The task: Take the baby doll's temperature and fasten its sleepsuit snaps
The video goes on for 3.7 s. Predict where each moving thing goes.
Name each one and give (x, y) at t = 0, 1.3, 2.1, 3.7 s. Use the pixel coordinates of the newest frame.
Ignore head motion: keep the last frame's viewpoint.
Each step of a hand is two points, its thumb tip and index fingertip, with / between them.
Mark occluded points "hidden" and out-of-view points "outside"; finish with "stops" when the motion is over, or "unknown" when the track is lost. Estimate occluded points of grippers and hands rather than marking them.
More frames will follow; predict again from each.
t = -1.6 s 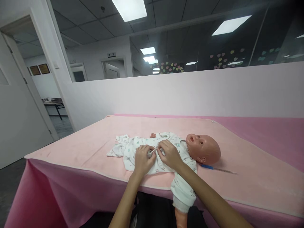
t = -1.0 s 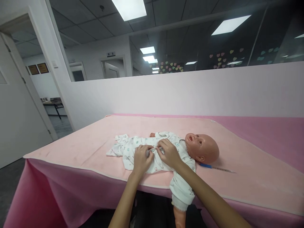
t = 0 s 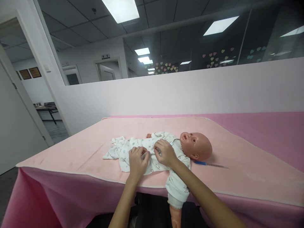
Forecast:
thermometer with blue cap: (210, 165) (210, 165) (210, 165) (215, 116)
left hand: (148, 152)/(148, 155) (146, 150)/(147, 156) (143, 152)/(146, 151) (184, 178)/(188, 182)
right hand: (156, 150)/(155, 152) (158, 145)/(157, 148) (225, 171)/(224, 167) (206, 112)/(191, 129)

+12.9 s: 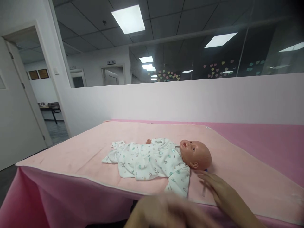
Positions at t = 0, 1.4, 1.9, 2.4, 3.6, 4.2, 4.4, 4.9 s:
thermometer with blue cap: (205, 182) (219, 179) (198, 155) (213, 174) (208, 173) stops
left hand: (189, 174)/(196, 177) (175, 159)/(181, 156) (176, 159)/(179, 158) (175, 157)/(177, 155) (169, 152)/(171, 151) (169, 152)/(170, 151) (161, 154)/(163, 153) (161, 154)/(162, 155)
right hand: (212, 185)/(199, 177) (210, 178)/(214, 191) (195, 152)/(191, 160) (215, 180)/(212, 179) (170, 151)/(168, 151) (176, 152)/(172, 150) (175, 153)/(171, 151) (174, 154)/(170, 151)

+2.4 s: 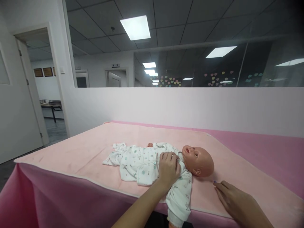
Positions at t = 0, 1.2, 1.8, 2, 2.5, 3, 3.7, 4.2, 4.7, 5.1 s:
left hand: (177, 162)/(179, 161) (171, 157)/(173, 156) (171, 157)/(172, 156) (164, 158)/(165, 157) (163, 158)/(165, 159) (163, 156)/(164, 157) (164, 159)/(166, 157) stops
right hand: (217, 188)/(213, 187) (172, 156)/(170, 156) (179, 157)/(175, 155) (178, 158)/(174, 155) (177, 159)/(173, 155) (178, 158)/(173, 154) (179, 156)/(173, 153) (180, 157)/(173, 155) (180, 158)/(173, 156) (180, 159)/(174, 157)

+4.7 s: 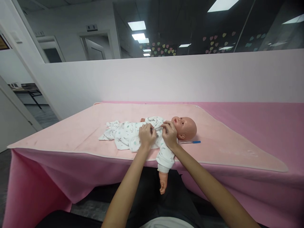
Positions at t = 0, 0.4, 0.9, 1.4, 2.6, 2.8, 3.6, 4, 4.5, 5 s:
right hand: (166, 128)/(161, 127) (166, 128)/(161, 128) (166, 129)/(160, 128) (158, 130)/(156, 128) (158, 129)/(157, 130) (159, 129)/(158, 130) (158, 129)/(157, 131) (158, 129)/(157, 130) (157, 130)/(156, 131) (155, 131)/(155, 132)

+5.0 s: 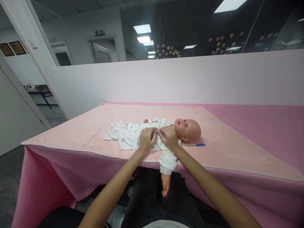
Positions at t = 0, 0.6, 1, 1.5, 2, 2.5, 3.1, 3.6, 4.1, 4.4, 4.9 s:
left hand: (156, 133)/(157, 130) (155, 131)/(154, 131) (144, 132)/(147, 135) (145, 132)/(147, 135) (145, 135)/(146, 131) (146, 137)/(148, 133) (145, 134)/(147, 134) (146, 136)/(147, 134) (145, 135)/(146, 135) (145, 135)/(146, 136) (146, 136)/(148, 135)

